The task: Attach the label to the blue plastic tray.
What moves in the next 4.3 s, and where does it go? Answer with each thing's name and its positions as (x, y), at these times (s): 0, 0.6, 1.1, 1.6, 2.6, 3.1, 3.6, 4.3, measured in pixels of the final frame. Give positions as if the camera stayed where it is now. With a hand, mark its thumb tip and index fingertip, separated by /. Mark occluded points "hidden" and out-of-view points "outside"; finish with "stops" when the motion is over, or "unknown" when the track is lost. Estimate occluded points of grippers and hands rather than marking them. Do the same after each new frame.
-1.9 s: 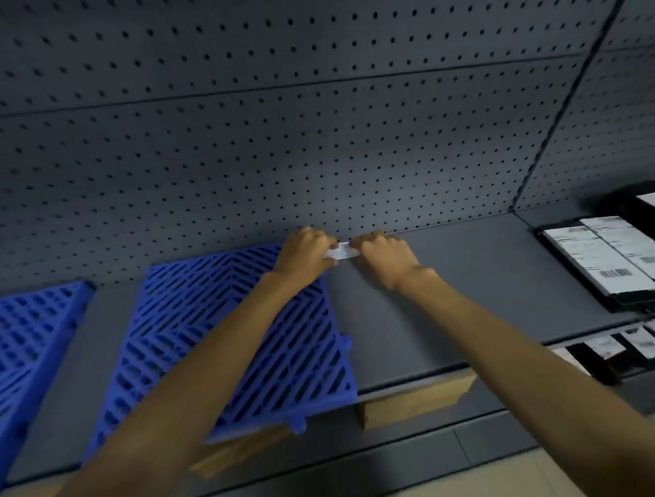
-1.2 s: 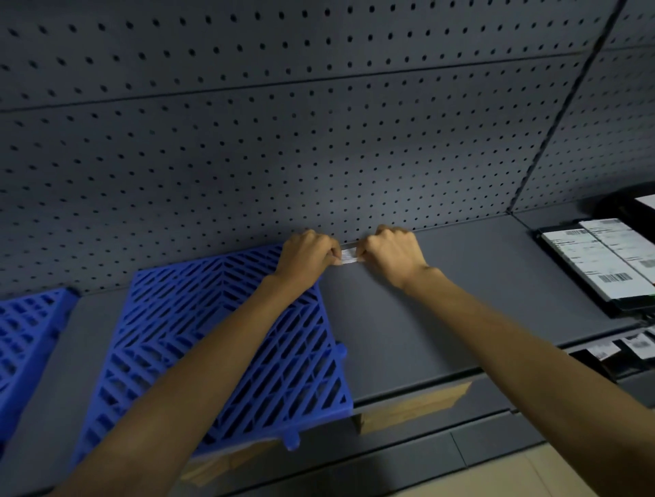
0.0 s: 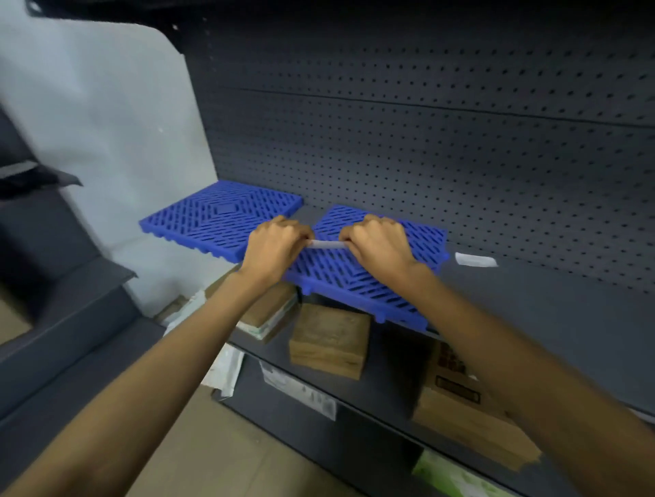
white paper label: (326, 244) (191, 224) (200, 233) (201, 236) (188, 233) stops
white paper label: (476, 260) (476, 260) (476, 260) (476, 260) (476, 260) (476, 260) (467, 259) (414, 258)
left hand: (307, 237)/(308, 235) (148, 221)/(156, 220) (164, 232)/(172, 225) (167, 228)/(170, 227) (407, 245)/(415, 238) (464, 261)/(467, 250) (464, 259)/(456, 253) (401, 250)/(404, 248)
right hand: (348, 236)/(346, 237) (203, 216)/(189, 213) (194, 232)/(192, 226) (184, 237)/(187, 230) (475, 269)/(472, 263) (512, 275)/(501, 258) (488, 251)/(484, 251) (447, 264)/(429, 254)

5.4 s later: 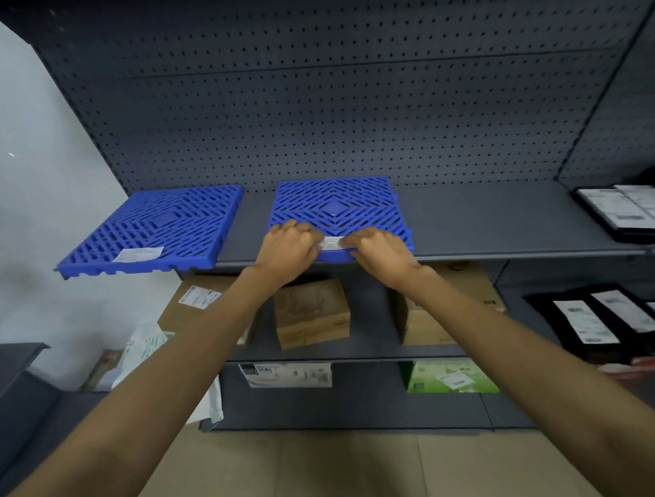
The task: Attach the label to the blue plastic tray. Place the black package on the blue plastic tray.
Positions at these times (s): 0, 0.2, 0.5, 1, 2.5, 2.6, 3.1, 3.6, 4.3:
black package with shipping label: outside outside outside outside outside outside outside outside (526, 210)
black package with shipping label: hidden outside outside outside outside outside outside outside (498, 172)
left hand: (318, 242)/(319, 235) (342, 240)/(347, 232) (445, 244)/(448, 234) outside/(653, 235) outside outside outside outside (591, 260)/(555, 227)
right hand: (356, 250)/(344, 240) (400, 252)/(392, 246) (523, 267)/(516, 260) outside outside outside outside outside (613, 237)/(625, 163)

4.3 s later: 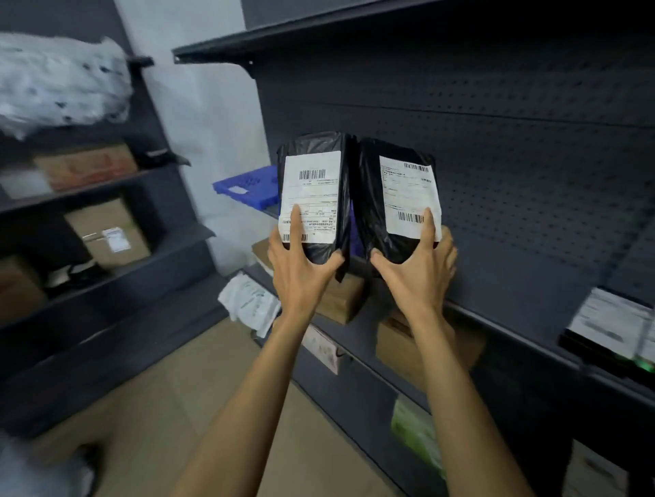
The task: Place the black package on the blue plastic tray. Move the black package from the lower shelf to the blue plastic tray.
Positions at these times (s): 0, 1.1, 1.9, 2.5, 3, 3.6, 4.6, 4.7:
black package with shipping label: (313, 202) (225, 145) (244, 161) (236, 165) stops
black package with shipping label: (401, 202) (275, 147) (280, 170) stops
left hand: (339, 250)/(293, 205) (233, 163)/(211, 143) (240, 168)/(234, 155) (255, 167)/(259, 152) (331, 245)/(346, 225) outside outside outside
right hand: (373, 249)/(431, 207) (257, 163)/(285, 144) (251, 175)/(277, 162) (268, 174)/(284, 163) (341, 266)/(367, 256) outside outside outside

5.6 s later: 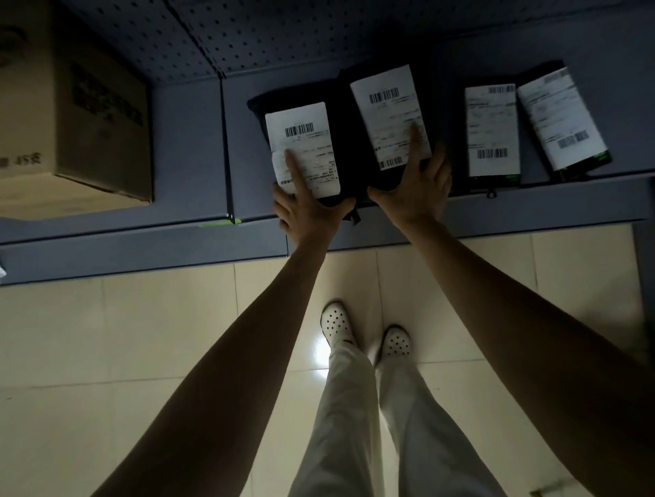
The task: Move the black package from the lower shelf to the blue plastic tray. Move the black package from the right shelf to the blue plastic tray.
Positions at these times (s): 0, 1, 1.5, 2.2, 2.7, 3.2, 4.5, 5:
black package with shipping label: (304, 150) outside hidden hidden hidden hidden hidden hidden
black package with shipping label: (391, 121) (225, 326) hidden hidden hidden hidden hidden hidden
left hand: (356, 198)/(285, 157) (218, 495)/outside unknown
right hand: (361, 183)/(418, 129) (274, 425)/(291, 291) unknown

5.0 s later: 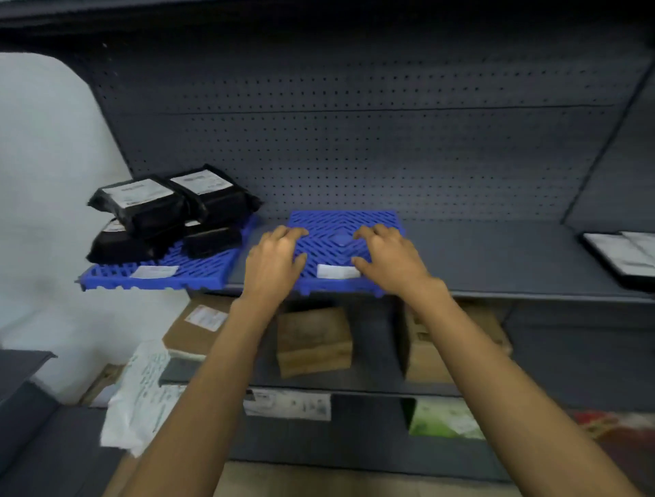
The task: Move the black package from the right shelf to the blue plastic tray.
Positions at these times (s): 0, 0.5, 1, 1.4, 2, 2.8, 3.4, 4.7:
left hand: (303, 254)/(303, 230) outside outside outside outside outside outside outside
right hand: (353, 257)/(357, 234) outside outside outside outside outside outside outside

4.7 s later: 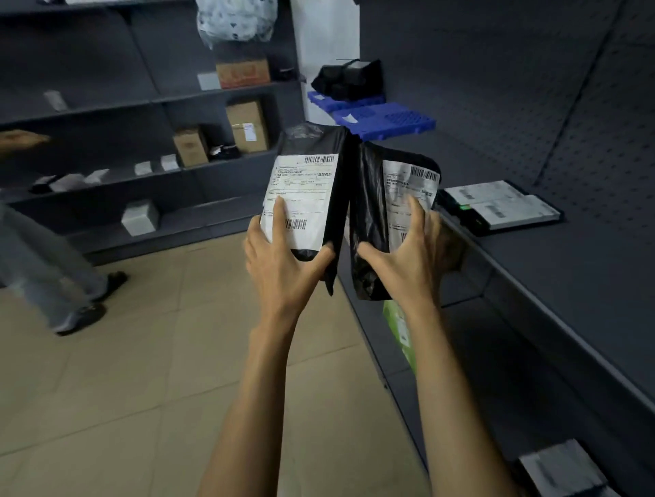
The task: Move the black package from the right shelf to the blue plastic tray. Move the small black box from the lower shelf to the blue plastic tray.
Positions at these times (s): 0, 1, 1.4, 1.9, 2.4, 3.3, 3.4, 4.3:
black package with shipping label: (305, 198) (275, 103) (273, 79) (298, 40) (315, 37) (286, 34) (286, 34) hidden
black package with shipping label: (397, 212) (317, 103) (304, 81) (324, 49) (342, 48) (330, 51) (330, 51) hidden
left hand: (329, 241)/(276, 198) (287, 114)/(262, 102) (280, 91)/(263, 80) (304, 57)/(296, 41) (327, 53)/(327, 42) (322, 80)/(329, 73) (321, 88)/(328, 81) (303, 154)/(311, 149)
right hand: (361, 243)/(411, 192) (299, 113)/(323, 91) (289, 87)/(310, 72) (307, 53)/(330, 45) (329, 48)/(349, 44) (316, 92)/(324, 90) (312, 99)/(319, 97) (264, 170)/(272, 171)

